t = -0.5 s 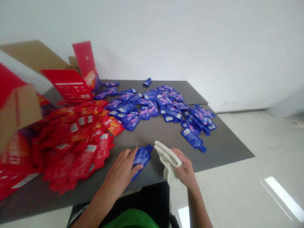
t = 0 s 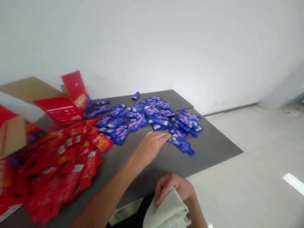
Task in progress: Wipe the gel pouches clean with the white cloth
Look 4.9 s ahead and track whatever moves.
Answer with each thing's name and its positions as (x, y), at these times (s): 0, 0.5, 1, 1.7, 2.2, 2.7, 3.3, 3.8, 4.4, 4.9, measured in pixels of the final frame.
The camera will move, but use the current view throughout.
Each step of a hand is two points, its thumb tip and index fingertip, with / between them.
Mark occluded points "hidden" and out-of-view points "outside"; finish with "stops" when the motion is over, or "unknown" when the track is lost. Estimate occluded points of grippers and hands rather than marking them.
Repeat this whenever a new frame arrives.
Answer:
white folded cloth: (167, 211) (174, 204) (171, 203) (170, 203) (166, 209) (166, 211) (148, 173) (130, 158) (127, 159) (124, 168)
blue gel pouch: (167, 137) (181, 138) stops
blue gel pouch: (133, 125) (133, 125) (133, 125) (132, 124) (129, 126) (129, 168) (127, 171) (125, 171) stops
left hand: (164, 141)/(172, 137) (176, 143)/(183, 138) (135, 134)/(132, 129) (138, 128)/(134, 125) (133, 127)/(130, 127) (125, 160)/(125, 152) (130, 200)/(133, 187) (132, 201)/(133, 187) (131, 202)/(132, 189) (131, 202)/(132, 191)
right hand: (166, 205)/(156, 205) (174, 208)/(158, 213) (169, 211)/(158, 213) (169, 208)/(155, 210) (165, 208)/(154, 209) (163, 210)/(156, 209) (149, 169)/(145, 163) (139, 158)/(128, 153) (136, 159)/(125, 152) (134, 165)/(122, 160)

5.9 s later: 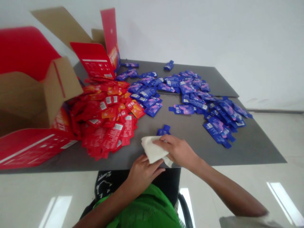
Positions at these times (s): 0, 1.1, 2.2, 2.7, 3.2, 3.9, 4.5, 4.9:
white folded cloth: (155, 149) (159, 139) (160, 131) (155, 146) (184, 135) (202, 183) (208, 183) (212, 187)
blue gel pouch: (160, 139) (157, 143) (159, 143) (160, 139) (162, 141) (172, 131) (217, 125) (217, 125)
left hand: (164, 168)/(163, 161) (164, 168)/(164, 160) (164, 168)/(164, 160) (162, 168)/(163, 161) (160, 149)/(159, 136) (173, 133)/(167, 139) (213, 127)/(222, 125) (207, 128)/(210, 125)
right hand: (165, 147)/(154, 140) (165, 140)/(157, 133) (167, 133)/(159, 126) (162, 147)/(153, 140) (191, 138)/(184, 128) (207, 180)/(191, 173) (217, 187)/(193, 178) (214, 189)/(197, 182)

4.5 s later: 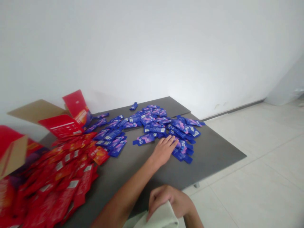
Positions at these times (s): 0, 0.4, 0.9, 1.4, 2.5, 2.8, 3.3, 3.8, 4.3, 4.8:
white folded cloth: (157, 218) (159, 223) (154, 223) (156, 224) (129, 181) (123, 184) (123, 189) (121, 192) (121, 194) (118, 199)
blue gel pouch: (145, 139) (145, 139) (146, 139) (141, 143) (127, 190) (126, 196) (124, 197) (124, 192) stops
left hand: (171, 147)/(178, 141) (163, 150)/(166, 146) (149, 143)/(145, 136) (140, 145)/(139, 147) outside/(132, 219) (121, 227)/(129, 220) (120, 227)/(127, 219) (119, 224)/(127, 220) (121, 222)/(127, 220) (122, 222)/(127, 220)
right hand: (158, 220)/(147, 219) (157, 223)/(146, 223) (153, 224)/(145, 221) (152, 223)/(146, 221) (134, 180)/(127, 173) (130, 180)/(120, 177) (130, 185)/(119, 181) (128, 187)/(117, 184) (128, 187)/(116, 186) (124, 197)/(113, 192)

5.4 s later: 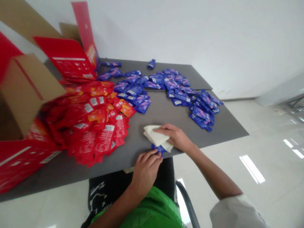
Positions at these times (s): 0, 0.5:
white folded cloth: (157, 136) (159, 145)
right hand: (163, 135)/(154, 130) (164, 143)/(155, 139)

